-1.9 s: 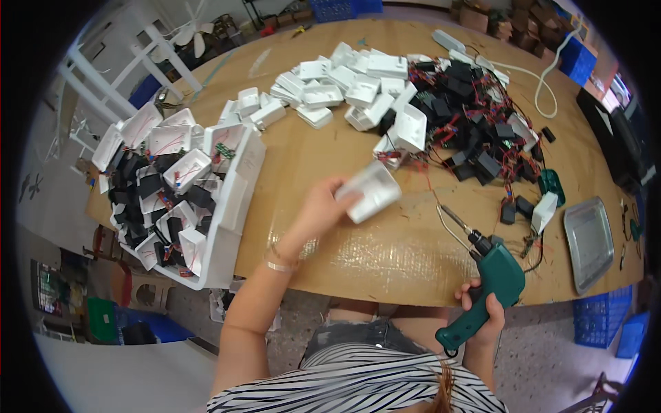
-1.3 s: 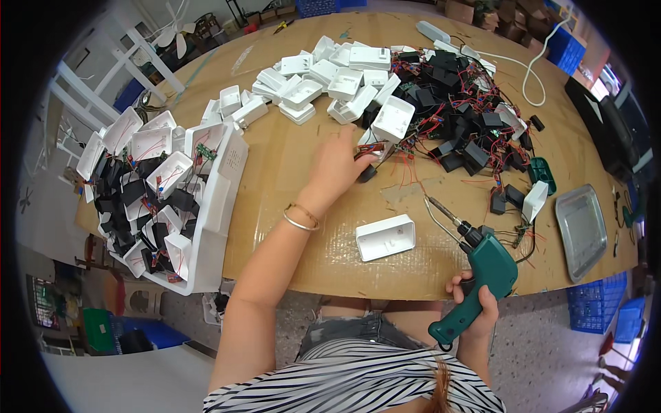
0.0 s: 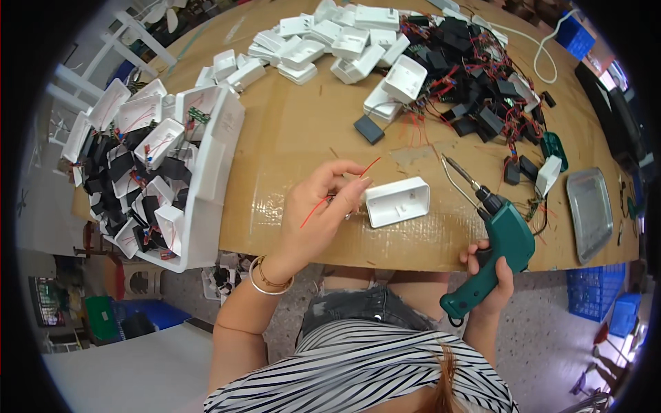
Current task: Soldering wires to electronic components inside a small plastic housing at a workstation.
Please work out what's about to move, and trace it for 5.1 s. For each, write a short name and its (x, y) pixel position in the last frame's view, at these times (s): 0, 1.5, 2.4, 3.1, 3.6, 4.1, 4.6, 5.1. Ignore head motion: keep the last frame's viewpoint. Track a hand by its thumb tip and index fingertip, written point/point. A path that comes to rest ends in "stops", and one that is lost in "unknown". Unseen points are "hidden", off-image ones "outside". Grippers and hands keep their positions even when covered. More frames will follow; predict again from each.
green soldering gun: (509, 235) (483, 285) (479, 283) (482, 283) (482, 278) stops
white plastic housing: (398, 202) (410, 198) stops
left hand: (360, 182)/(360, 176) (398, 210)/(397, 209) stops
right hand: (505, 259)/(484, 241) (458, 304)/(468, 271) (449, 303)/(463, 275) (451, 303)/(466, 276) (455, 299)/(464, 273) stops

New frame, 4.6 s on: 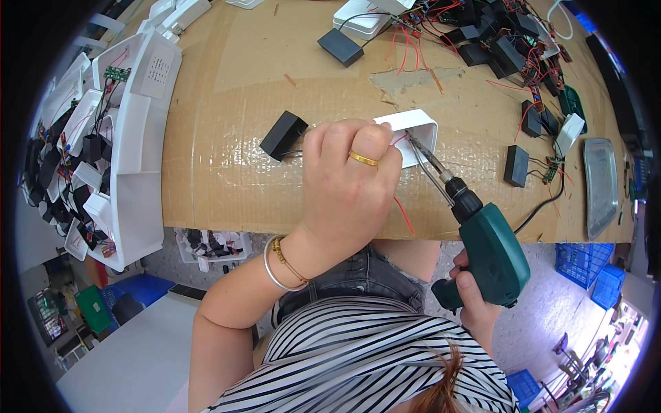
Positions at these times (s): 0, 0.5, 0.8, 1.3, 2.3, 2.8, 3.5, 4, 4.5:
green soldering gun: (494, 252) (495, 251) (498, 254) (492, 253) (499, 262) (502, 267) (513, 275) (517, 273) (519, 274)
left hand: (386, 161)/(382, 151) (386, 162)/(383, 152) (386, 163)/(383, 151) (386, 162)/(382, 152) (387, 161)/(383, 153) (387, 163)/(383, 152) (384, 211)/(388, 191) (399, 192)/(403, 180) (405, 177)/(406, 168)
right hand: (461, 277)/(468, 245) (462, 277)/(468, 238) (468, 280)/(472, 239) (459, 279)/(466, 242) (464, 286)/(473, 243) (469, 291)/(476, 243) (483, 297)/(484, 252) (487, 294)/(493, 245) (489, 296)/(497, 245)

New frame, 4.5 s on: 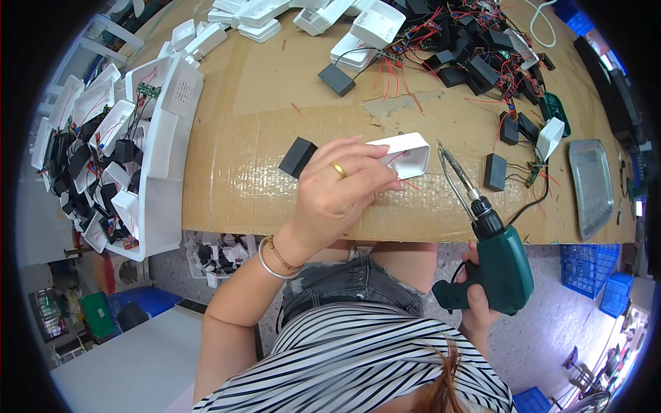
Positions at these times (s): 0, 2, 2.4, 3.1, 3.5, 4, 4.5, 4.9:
green soldering gun: (503, 268) (480, 250) (482, 248) (486, 253) (481, 250) (483, 248) (484, 251) (505, 270)
left hand: (389, 185)/(388, 177) (394, 170)/(393, 154) (393, 171)/(392, 155) (393, 170)/(391, 153) (392, 171)/(391, 155) (392, 172)/(391, 156) (390, 166)/(391, 156) (389, 164)/(393, 159)
right hand: (473, 289)/(481, 246) (445, 270)/(458, 242) (449, 267)/(460, 242) (458, 274)/(466, 237) (449, 271)/(462, 235) (450, 268)/(459, 243) (451, 273)/(462, 239) (472, 288)/(475, 249)

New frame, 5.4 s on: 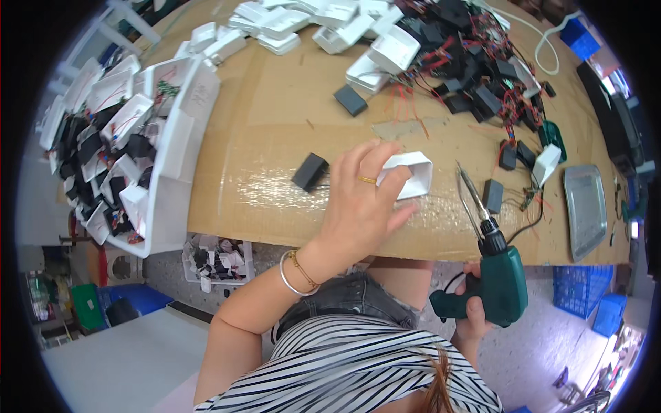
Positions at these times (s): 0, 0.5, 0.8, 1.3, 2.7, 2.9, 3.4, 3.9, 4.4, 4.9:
green soldering gun: (502, 284) (510, 279) (517, 262) (494, 257) (498, 235) (504, 231) (509, 232) (509, 230) (512, 238) (501, 284)
white plastic housing: (403, 176) (319, 189) (247, 262) (184, 278) hidden hidden hidden hidden hidden hidden
white plastic housing: (284, 23) (284, 23) hidden hidden (308, 41) (371, 162) (384, 183) (384, 183) (384, 183) (391, 181)
black component with circuit board and red wires: hidden hidden hidden hidden hidden hidden (417, 82) (277, 113) (302, 167) (291, 192)
left hand: (406, 204)/(405, 169) (329, 223)/(298, 163) (249, 281)/(243, 251) (182, 272)/(173, 283) (306, 47)/(302, 36) (360, 164)/(360, 140) (406, 99)/(413, 97) (317, 32)/(319, 30) (330, 157)/(326, 151) (381, 199)/(381, 194)
right hand: (475, 303)/(479, 265) (480, 299)/(488, 257) (490, 281)/(487, 240) (467, 274)/(468, 241) (483, 259)/(469, 228) (491, 261)/(472, 227) (496, 257)/(479, 224) (494, 255)/(477, 221) (494, 264)/(479, 230) (477, 310)/(473, 270)

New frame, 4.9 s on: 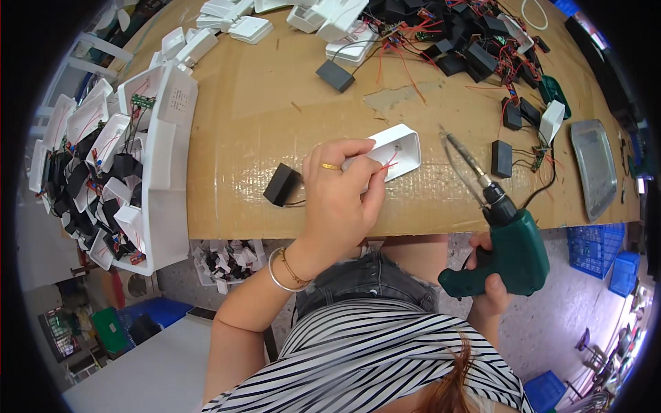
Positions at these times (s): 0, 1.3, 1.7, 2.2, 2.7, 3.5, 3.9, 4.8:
green soldering gun: (518, 251) (490, 246) (492, 243) (492, 243) (492, 244) (505, 252) (515, 257) (491, 249)
right hand: (497, 282)/(487, 238) (459, 274)/(473, 231) (462, 271)/(475, 232) (462, 270)/(474, 233) (462, 270)/(472, 236) (477, 279)/(484, 236) (488, 285)/(492, 241) (459, 277)/(475, 234)

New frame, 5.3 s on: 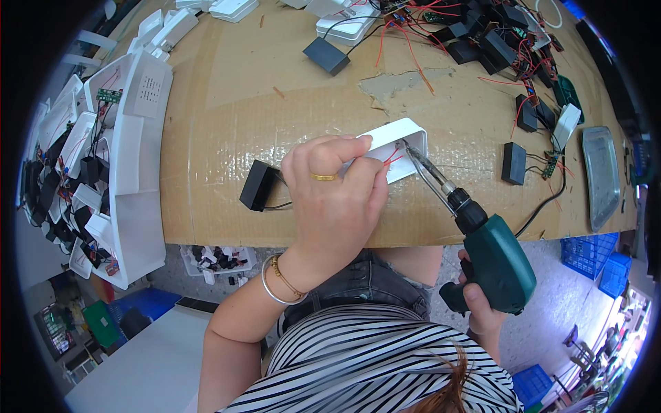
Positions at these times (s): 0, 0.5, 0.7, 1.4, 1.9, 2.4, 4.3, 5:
left hand: (378, 171)/(374, 171) (378, 171)/(373, 167) (377, 172)/(372, 169) (376, 173)/(371, 169) (375, 174)/(372, 168) (375, 174)/(372, 168) (386, 158)/(381, 155) (387, 157)/(383, 155)

